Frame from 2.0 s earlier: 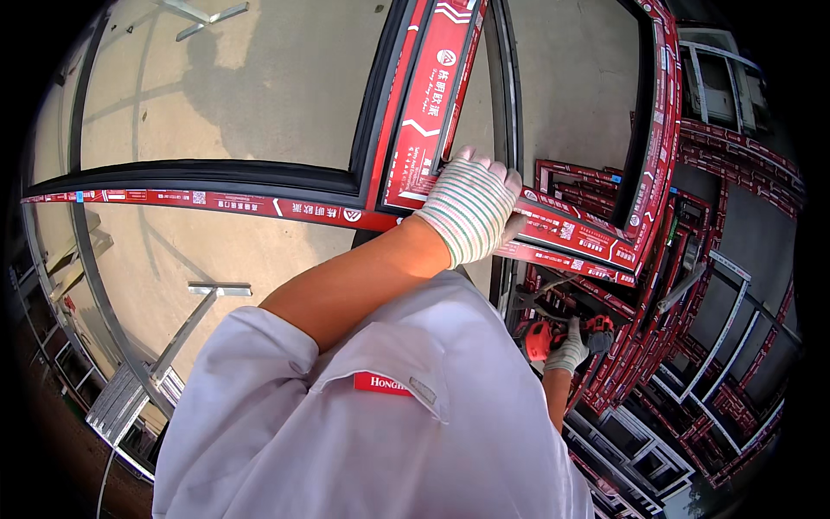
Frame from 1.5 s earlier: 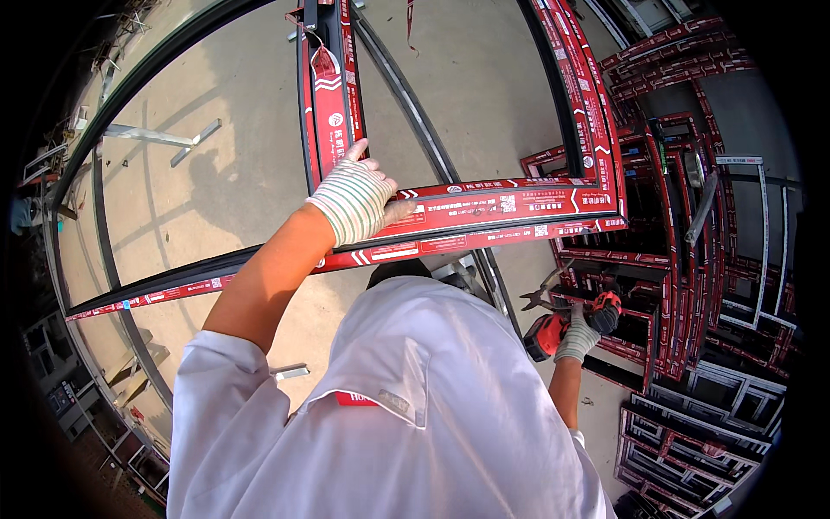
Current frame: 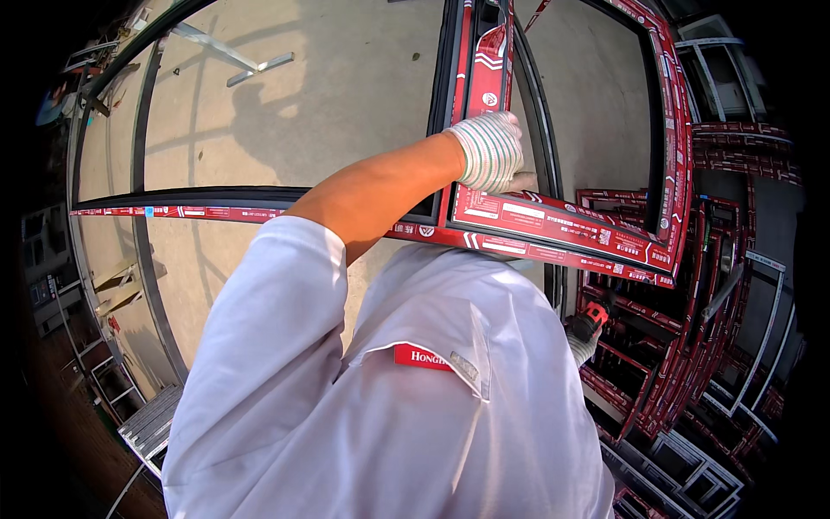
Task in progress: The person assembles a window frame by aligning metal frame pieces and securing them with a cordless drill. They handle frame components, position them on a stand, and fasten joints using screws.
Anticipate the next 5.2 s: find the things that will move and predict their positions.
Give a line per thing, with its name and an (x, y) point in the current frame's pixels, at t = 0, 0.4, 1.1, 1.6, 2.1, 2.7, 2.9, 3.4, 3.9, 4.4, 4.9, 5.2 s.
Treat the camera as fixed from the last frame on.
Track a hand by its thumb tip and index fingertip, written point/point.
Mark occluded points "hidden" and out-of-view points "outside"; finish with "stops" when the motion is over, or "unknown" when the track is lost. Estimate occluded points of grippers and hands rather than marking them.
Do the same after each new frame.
red and black cordless drill: (591, 318) (585, 318) (572, 317) (570, 312) (572, 315) (564, 314) (564, 315) (564, 312) (555, 313) stops
metal pliers: hidden (556, 297) (553, 295) (549, 294) (551, 295) (545, 293) (545, 292) (544, 290) (543, 285) hidden hidden hidden
red-taped hinged window sash: (573, 110) (581, 105) (589, 111) (593, 115) (589, 133) (574, 140) (581, 130) (606, 132) (605, 145) (606, 133) (657, 148) (709, 152)
left hand: (528, 181)/(492, 168) (523, 183)/(489, 169) (534, 176)/(494, 155) (548, 170)/(510, 152) (421, 65)/(414, 71) (445, 139)/(423, 147) (452, 155)/(429, 164) (456, 134)/(461, 133) (444, 109)/(469, 111) (469, 131)/(473, 113) unknown
right hand: (601, 328)/(595, 316) (595, 330)/(590, 316) (577, 319)/(580, 311) (582, 321)/(578, 308) (576, 317)/(574, 311) (576, 320)/(573, 311) (579, 320)/(574, 310) (577, 316)/(570, 305) (556, 306)/(557, 304) (554, 318)/(567, 308) stops

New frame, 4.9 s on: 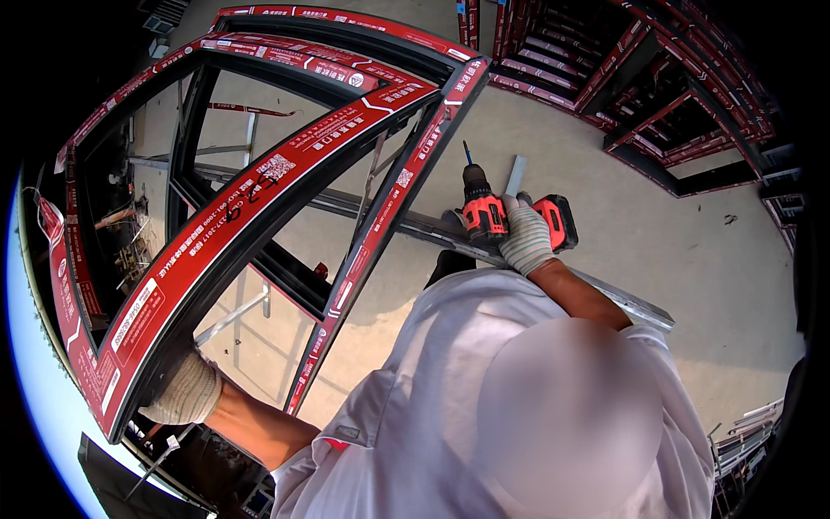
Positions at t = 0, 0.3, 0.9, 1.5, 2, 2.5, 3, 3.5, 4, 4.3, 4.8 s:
red and black cordless drill: (503, 218) (502, 222) (500, 226) stops
red-taped hinged window sash: (220, 188) (173, 187) (163, 165) (172, 129) (174, 127) (183, 122) (198, 118) (202, 126) (206, 125) (209, 125) (219, 123)
left hand: (140, 347)/(121, 339) (66, 386)/(60, 331) (54, 280)/(34, 301) unknown
right hand: (508, 228)/(504, 202) (503, 230)/(501, 203) (503, 235)/(499, 208) (498, 232)/(497, 211) (496, 233)/(496, 210) (489, 235)/(495, 210) (490, 236)/(495, 215) (495, 236)/(495, 212) stops

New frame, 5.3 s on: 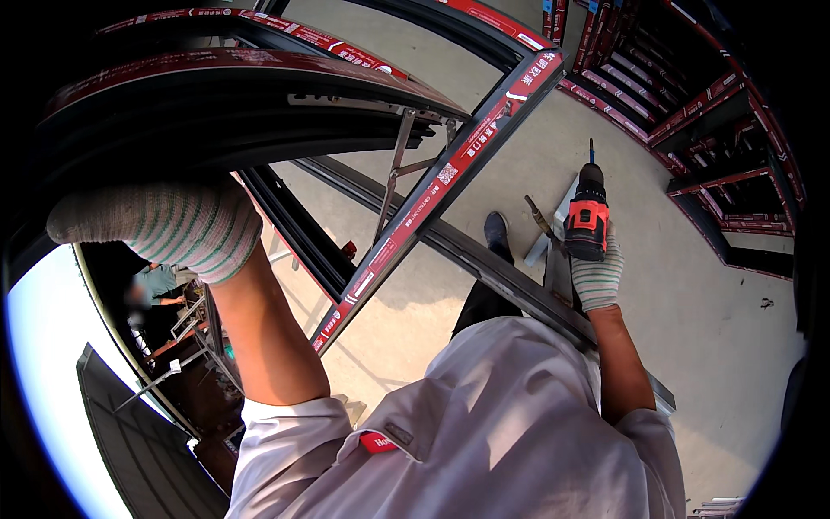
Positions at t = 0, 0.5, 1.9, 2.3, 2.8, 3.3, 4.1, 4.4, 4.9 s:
red and black cordless drill: (587, 221) (605, 212) (622, 205) (614, 225) (620, 254) (610, 261) (620, 265) stops
metal pliers: (541, 221) (547, 210) (577, 123) (558, 154) (566, 206) (573, 207) (596, 205) stops
red-taped hinged window sash: (220, 104) (225, 91) (244, 90) (223, 99) (201, 110) (220, 113) (228, 109) (237, 102) (233, 100)
left hand: (65, 267)/(80, 114) (67, 244)/(83, 113) (140, 134)/(99, 132) (159, 130)/(101, 143) (192, 131)/(150, 126) (181, 139)/(131, 140) (85, 173)/(99, 124) (74, 185)/(100, 125) (74, 185)/(95, 126)
right hand: (610, 223)/(595, 212) (608, 217)/(599, 206) (660, 159)/(649, 157) (647, 183)/(636, 181) (637, 220)/(631, 219) (632, 231)/(624, 232) (648, 243)/(643, 241) stops

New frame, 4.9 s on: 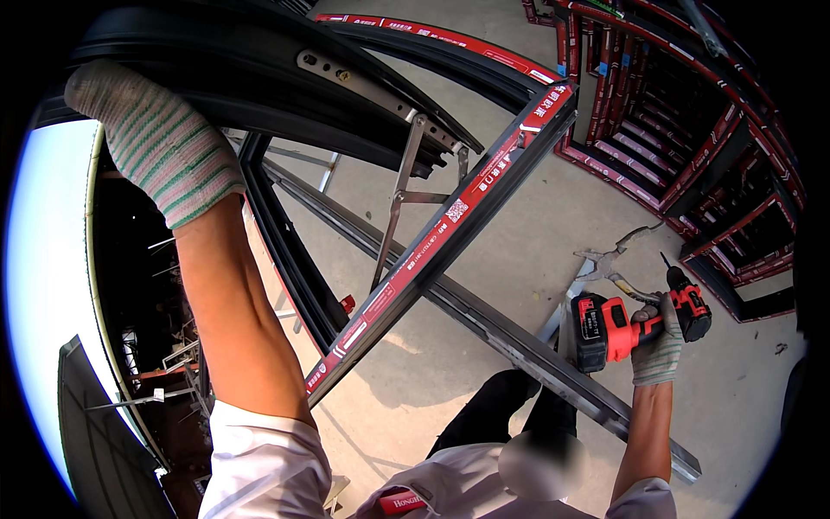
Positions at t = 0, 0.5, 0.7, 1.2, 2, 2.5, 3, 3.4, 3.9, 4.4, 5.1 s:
red and black cordless drill: (638, 327) (639, 326) (638, 326) (638, 326) (637, 327) (658, 316) (665, 400) (638, 473) (721, 485) hidden (790, 305)
metal pliers: (607, 263) (608, 265) (607, 265) (607, 265) (607, 267) (614, 252) (629, 324) (607, 447) (697, 488) (757, 437) (734, 385)
red-taped hinged window sash: (253, 75) (255, 74) (256, 73) (253, 72) (265, 81) (215, 67) (273, 47) stops
left hand: (99, 95)/(133, 81) (116, 95)/(135, 89) (109, 99)/(134, 87) (109, 99)/(127, 85) (169, 102)/(118, 97) (169, 101)/(183, 104) (323, 167)/(302, 147) outside/(575, 426) outside/(712, 441) unknown
right hand: (665, 295)/(660, 294) (665, 296)/(659, 294) (664, 296)/(659, 293) (666, 296)/(658, 294) (663, 297)/(657, 296) (685, 278)/(676, 277) (710, 363)/(701, 351) (684, 448)/(678, 430) (744, 459)/(738, 454) unknown

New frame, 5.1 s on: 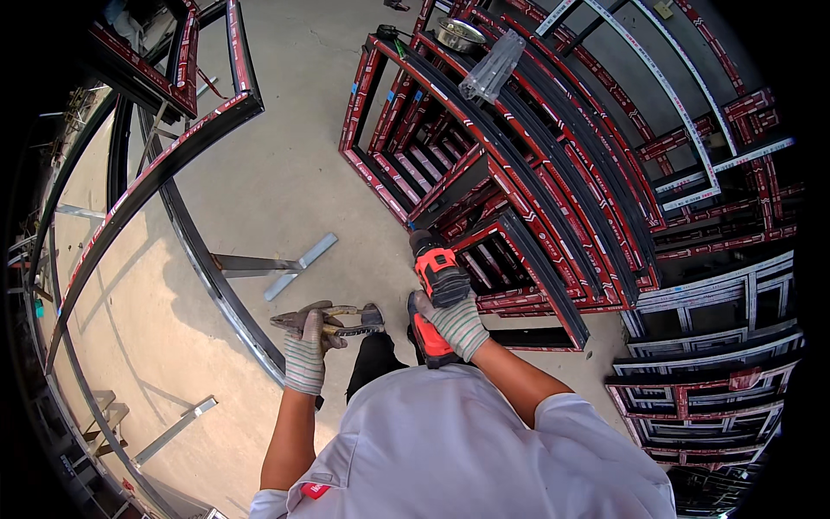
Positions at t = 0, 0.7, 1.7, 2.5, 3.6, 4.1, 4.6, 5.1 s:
red and black cordless drill: (438, 296) (396, 222) (531, 140) (515, 101) hidden hidden hidden hidden
metal pliers: (320, 320) (298, 282) (277, 190) (296, 166) (244, 125) (234, 124) (225, 130) (222, 139)
large red-taped window frame: (117, 175) (117, 175) (117, 175) (117, 175) (122, 164) (125, 157) (126, 168) (124, 183)
left hand: (315, 308)/(329, 305) (292, 268)/(305, 265) (275, 175)/(284, 181) (293, 153)/(304, 161) (156, 147)/(173, 147) (201, 223)/(190, 227) (206, 232)/(199, 235) (205, 236)/(198, 240)
right hand: (415, 298)/(422, 292) (402, 215)/(390, 217) (524, 146)/(535, 133) (516, 103)/(523, 85) (262, 131)/(250, 106) (260, 121)/(242, 103) (246, 121)/(227, 111) (245, 127)/(227, 118)

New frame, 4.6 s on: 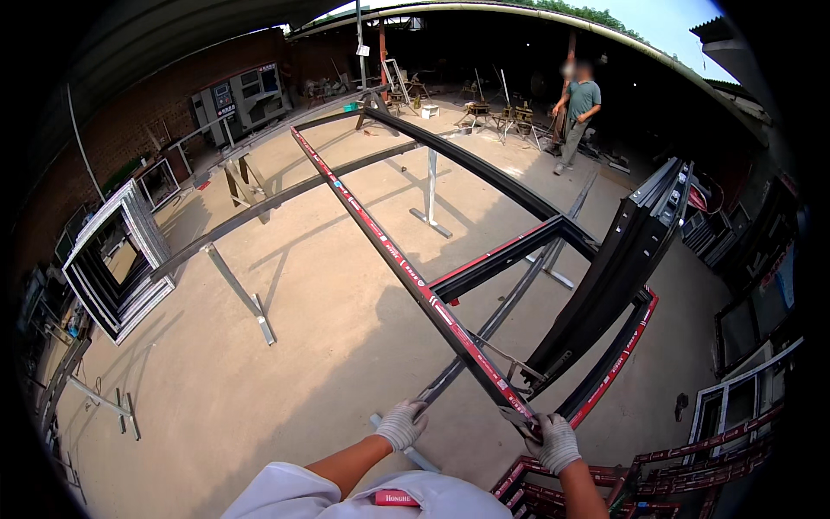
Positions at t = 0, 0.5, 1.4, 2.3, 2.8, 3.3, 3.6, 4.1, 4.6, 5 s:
left hand: (425, 420)/(423, 406) (422, 417)/(418, 406) (643, 140)/(631, 122) (629, 111)/(630, 92) (611, 174)/(601, 173) (600, 237)/(597, 245) (597, 235)/(587, 264) (595, 233)/(597, 251) (588, 232)/(595, 246) (587, 233)/(586, 259)

